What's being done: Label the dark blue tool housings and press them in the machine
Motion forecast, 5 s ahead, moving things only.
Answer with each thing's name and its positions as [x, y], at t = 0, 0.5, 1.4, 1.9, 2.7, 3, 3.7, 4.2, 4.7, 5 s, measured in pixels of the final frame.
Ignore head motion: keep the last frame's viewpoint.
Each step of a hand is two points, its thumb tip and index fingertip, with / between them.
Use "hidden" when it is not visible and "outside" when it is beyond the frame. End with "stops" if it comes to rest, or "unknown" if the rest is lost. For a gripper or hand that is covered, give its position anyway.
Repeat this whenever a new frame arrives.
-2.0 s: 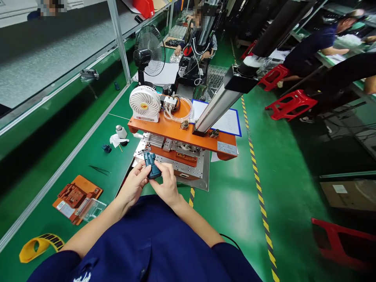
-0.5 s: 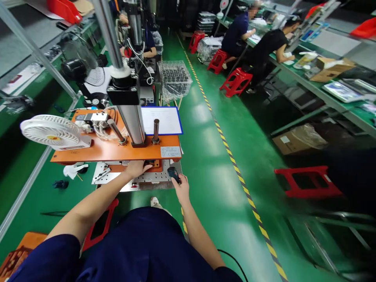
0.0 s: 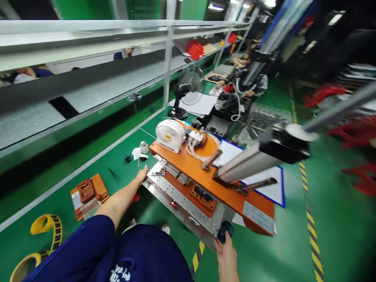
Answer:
dark blue tool housing: [224, 232] [150, 210] [8, 206] [6, 209] [2, 213] stops
dark blue tool housing: [128, 159] [128, 159] [128, 159] [128, 159] [107, 170] [94, 186] [89, 190] stops
yellow roll of dark labels: [32, 262] [32, 262] [32, 262] [32, 262] [32, 262] [32, 262] [32, 262] [32, 262] [31, 245] [32, 250]
clear hinged jig cover: [92, 211] [92, 211] [92, 211] [92, 211] [92, 211] [92, 211] [92, 211] [87, 198] [94, 197] [94, 197]
right hand: [229, 230]/[224, 225] [149, 217]/[151, 209] [94, 208]/[96, 206] [100, 210]/[101, 206] [115, 202]/[115, 200] [96, 189]/[96, 179] [89, 196]/[82, 183] [110, 180]/[115, 175] [118, 180]/[122, 180] [106, 178]/[110, 178]

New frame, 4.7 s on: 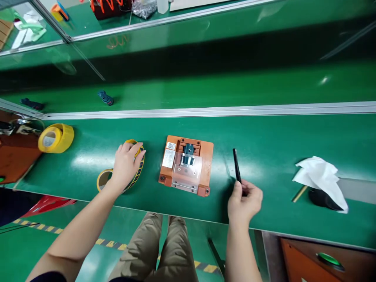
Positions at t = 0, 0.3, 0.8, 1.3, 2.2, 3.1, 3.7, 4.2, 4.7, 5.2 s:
black tweezers: [237, 169] [253, 166] [174, 148] [164, 144] [224, 146] [225, 148] [227, 147] [244, 150] [235, 161] [245, 165]
clear hinged jig cover: [187, 170] [187, 170] [187, 170] [187, 170] [187, 170] [187, 170] [187, 170] [187, 170] [187, 209] [181, 202]
left hand: [151, 155]/[149, 148] [142, 152]/[140, 147] [134, 163]/[132, 164] [132, 157]/[135, 158] [183, 192]/[190, 181] [181, 190]/[189, 180] [182, 186]/[192, 173] [186, 186]/[195, 164] [179, 211]/[190, 218] [168, 190]/[165, 172]
right hand: [238, 182]/[240, 182] [242, 179]/[239, 175] [157, 154]/[159, 150] [148, 149]/[152, 149] [205, 151]/[207, 152] [207, 152]/[208, 152] [206, 153]/[207, 153] [227, 149]/[227, 150] [233, 170]/[237, 163] [196, 173]/[188, 165]

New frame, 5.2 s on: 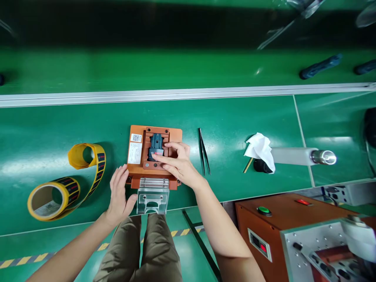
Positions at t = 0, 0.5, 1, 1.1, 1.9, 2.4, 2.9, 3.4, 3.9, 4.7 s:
dark blue tool housing: [156, 146] [156, 146] [162, 155] [178, 181] hidden hidden hidden hidden hidden hidden
left hand: [135, 192]/[127, 173] [138, 192]/[134, 170] [133, 189]/[132, 171] [133, 193]/[130, 174] unknown
right hand: [164, 166]/[154, 158] [162, 160]/[152, 155] [153, 177]/[169, 159] [169, 214]/[186, 183] unknown

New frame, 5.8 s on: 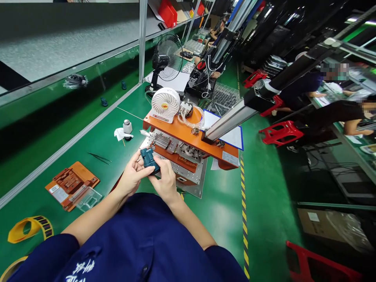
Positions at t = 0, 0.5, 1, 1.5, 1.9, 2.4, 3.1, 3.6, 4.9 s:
dark blue tool housing: [150, 161] [152, 163] [151, 170] [155, 183] [160, 185] [164, 188] [168, 189] [168, 186] [159, 172]
left hand: [155, 167]/[149, 147] [149, 158]/[151, 150] [157, 170]/[157, 167] [157, 190]/[157, 180] [159, 194]/[161, 181] [164, 195]/[165, 183] [167, 194]/[167, 184] [166, 192]/[164, 181] [162, 179]/[158, 170]
right hand: [150, 171]/[153, 157] [148, 174]/[154, 159] [153, 177]/[157, 165] [156, 184]/[156, 177] [161, 184]/[162, 181] [168, 186]/[168, 184] [171, 186]/[171, 184] [171, 184]/[170, 182] [189, 165]/[188, 161]

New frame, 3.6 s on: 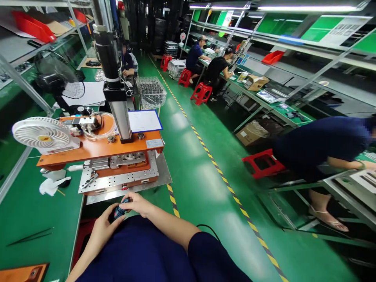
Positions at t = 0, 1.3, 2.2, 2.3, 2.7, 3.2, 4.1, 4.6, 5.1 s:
dark blue tool housing: hidden [135, 161] [159, 180] [162, 180] [162, 172] [162, 176] [164, 171] [164, 170] [132, 211]
dark blue tool housing: [122, 208] [108, 200] [136, 161] [137, 161] hidden hidden [136, 163] stops
left hand: [123, 215]/[119, 204] [113, 206]/[108, 198] [137, 162]/[134, 161] [137, 162]/[134, 161] [134, 162]/[135, 162] [132, 163]/[137, 162] [105, 165]/[99, 162] unknown
right hand: [118, 207]/[122, 202] [135, 171]/[134, 167] [159, 179]/[160, 174] [162, 178]/[163, 174] [162, 170]/[164, 167] [163, 173]/[165, 170] [165, 167]/[164, 170] [161, 167]/[160, 170] [117, 227]/[121, 218]

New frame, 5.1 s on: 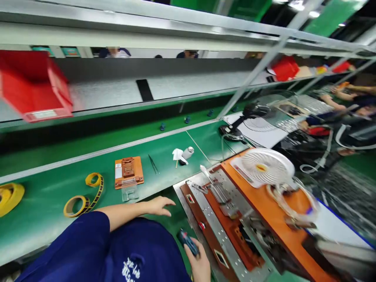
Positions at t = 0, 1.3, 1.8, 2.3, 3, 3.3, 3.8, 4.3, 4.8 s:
dark blue tool housing: [188, 242] [75, 150] stops
dark blue tool housing: [162, 127] [162, 127] [160, 126] [146, 141] [109, 178] [119, 186] [129, 167] stops
clear hinged jig cover: [130, 193] [130, 193] [130, 193] [130, 193] [130, 193] [130, 193] [130, 193] [129, 172] [131, 175]
right hand: [186, 246]/[189, 241] [140, 171]/[139, 170] [156, 127]/[159, 124] unknown

